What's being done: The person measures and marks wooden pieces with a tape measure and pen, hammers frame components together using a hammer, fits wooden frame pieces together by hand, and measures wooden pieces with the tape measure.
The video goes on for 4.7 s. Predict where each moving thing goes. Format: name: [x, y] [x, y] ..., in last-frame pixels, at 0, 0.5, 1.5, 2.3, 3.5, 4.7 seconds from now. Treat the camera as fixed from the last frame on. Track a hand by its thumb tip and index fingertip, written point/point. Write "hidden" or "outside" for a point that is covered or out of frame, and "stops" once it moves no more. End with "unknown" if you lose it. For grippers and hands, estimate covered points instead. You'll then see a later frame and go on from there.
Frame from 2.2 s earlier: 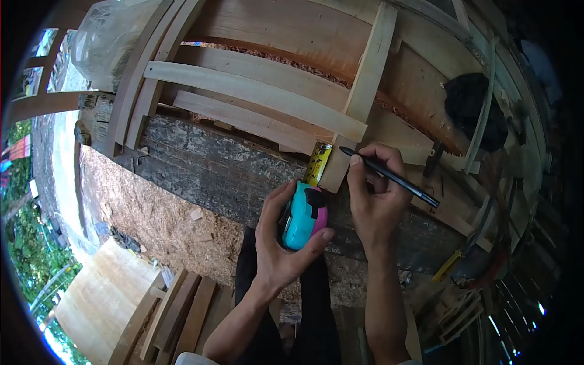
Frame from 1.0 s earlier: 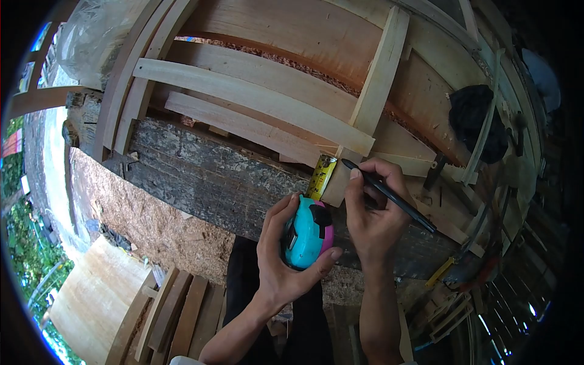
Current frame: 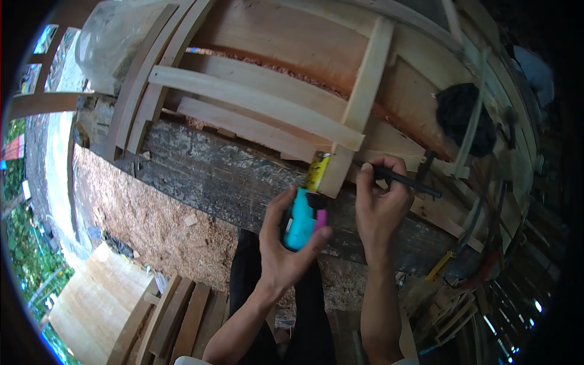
teal and pink tape measure: [305, 219] [422, 246] [430, 238] stops
black pen: [398, 179] [448, 212] hidden hidden hidden hidden
thick wooden frame rail: [361, 99] [361, 99] [361, 99] [361, 99] [362, 128] [354, 133]
left hand: [327, 232]/[292, 192] [422, 258]/[430, 224] [331, 196]/[330, 167] [322, 200]/[314, 171] [325, 158]/[336, 138] [324, 162]/[331, 135]
right hand: [366, 165]/[373, 166] [436, 234]/[442, 230] [360, 159]/[373, 134] [355, 163]/[358, 143] [325, 183]/[352, 184] [315, 182]/[340, 185]

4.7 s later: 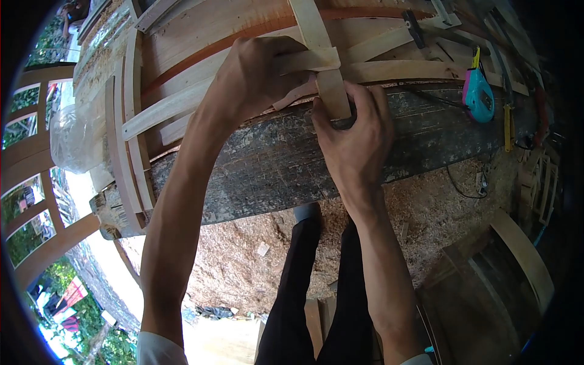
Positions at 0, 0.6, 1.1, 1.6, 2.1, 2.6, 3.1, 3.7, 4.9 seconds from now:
teal and pink tape measure: [479, 95] [479, 95] [479, 95] [479, 95] [479, 95] [479, 95] [479, 95] [455, 124] [325, 169]
thick wooden frame rail: [316, 35] [313, 31] [313, 31] [314, 33] [315, 33] [307, 18] stops
left hand: [311, 78]/[298, 53] [306, 80]/[298, 55] [307, 80]/[297, 56] [300, 79]/[298, 56] [302, 81]/[297, 54] [305, 66]/[301, 49] [301, 74]/[305, 60] [308, 86]/[299, 55] [265, 103]/[287, 65]
right hand: [319, 105]/[345, 88] [343, 83]/[340, 76] [336, 69]/[340, 58] [315, 93]/[338, 65] [314, 91]/[338, 66] [345, 70]/[343, 65] [345, 67]/[348, 73] [446, 113]/[454, 95] [301, 186]/[335, 154]

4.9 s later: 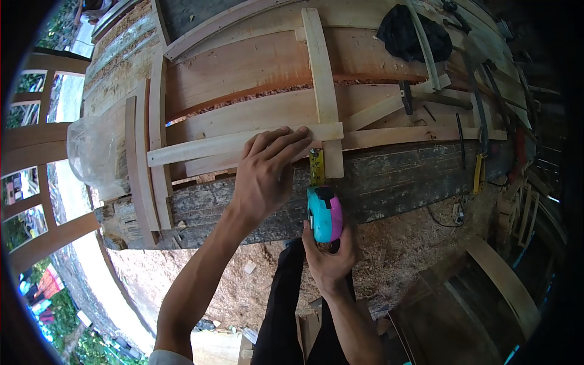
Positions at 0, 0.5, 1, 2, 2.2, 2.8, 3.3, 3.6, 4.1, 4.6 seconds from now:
teal and pink tape measure: [324, 214] [327, 210] [413, 190] [437, 168] stops
left hand: [285, 163]/[307, 138] [283, 163]/[306, 137] [299, 161]/[314, 138] [456, 229]/[449, 218] [485, 193]/[479, 188] [491, 46]/[490, 46] [472, 47]/[471, 49] [492, 41]/[492, 39] [538, 136]/[532, 137] [509, 172]/[491, 160]
right hand: [307, 225]/[333, 206] [311, 221]/[330, 206] [417, 201]/[419, 189] [464, 268]/[462, 268] [485, 237]/[481, 240] [503, 59]/[498, 49] [490, 59]/[485, 55] [496, 52]/[494, 44] [539, 125]/[533, 125] [510, 144]/[502, 143]

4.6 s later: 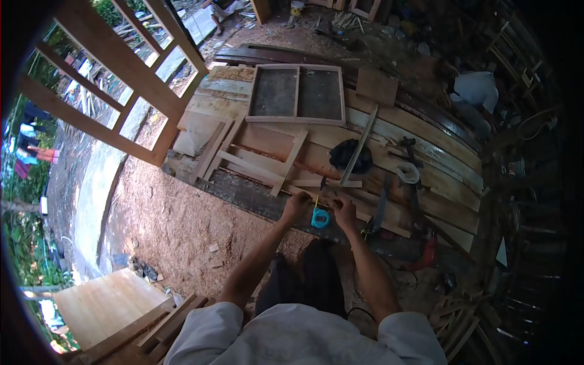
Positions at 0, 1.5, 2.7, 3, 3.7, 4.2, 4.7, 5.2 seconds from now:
wooden-handled hammer: [306, 183] [291, 203] [279, 205] [281, 208] [266, 231] [277, 207] [277, 204] [281, 201]
left hand: [312, 200]/[310, 197] [279, 166]/[279, 165] [280, 177]/[281, 176] stops
right hand: [330, 200]/[333, 202] [290, 179]/[292, 183] [283, 180]/[285, 183] [285, 188]/[289, 189] [267, 217]/[269, 216] [272, 200]/[275, 202] stops

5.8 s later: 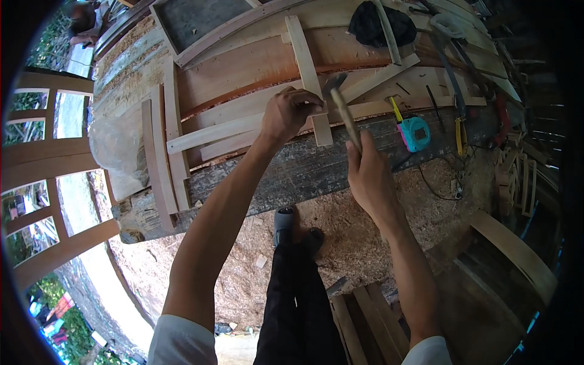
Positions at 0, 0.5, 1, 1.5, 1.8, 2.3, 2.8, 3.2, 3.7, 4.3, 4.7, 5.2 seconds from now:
wooden-handled hammer: [359, 151] [358, 152] [361, 149] [347, 128] [342, 127] [350, 127] [371, 138] [382, 127] [353, 153] [375, 136] [379, 130] [399, 122]
left hand: [316, 107]/[317, 101] [316, 109]/[318, 104] [317, 107]/[318, 103] [316, 107]/[317, 105] [318, 110]/[318, 104] [297, 88]/[281, 81] stops
right hand: [348, 145]/[355, 148] [353, 140]/[359, 145] [352, 147]/[359, 148] [331, 105]/[337, 112] [323, 109]/[327, 110] [335, 112]/[339, 112] [365, 159]/[366, 171] [366, 153]/[367, 163] [351, 164]/[358, 175] [365, 157]/[369, 168] [369, 150]/[373, 163] [373, 143]/[371, 154]

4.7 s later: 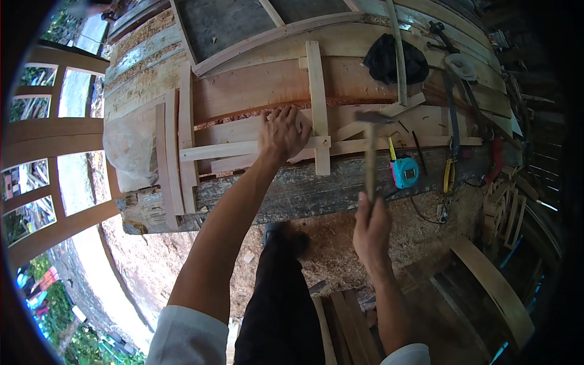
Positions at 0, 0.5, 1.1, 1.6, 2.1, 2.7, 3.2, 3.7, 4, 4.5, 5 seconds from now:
wooden-handled hammer: [370, 180] [387, 180] [347, 191] [349, 190] [338, 156] [349, 154] [365, 184] [340, 194] [376, 181] [345, 190] [345, 191]
right hand: [359, 197]/[360, 204] [362, 197]/[359, 201] [346, 199]/[350, 204] [343, 202]/[346, 211] [314, 164]/[332, 157] [336, 165]/[346, 164] [354, 200]/[355, 204] [338, 206]/[345, 210] [358, 197]/[359, 199] [341, 203]/[342, 207] [340, 207]/[344, 208]

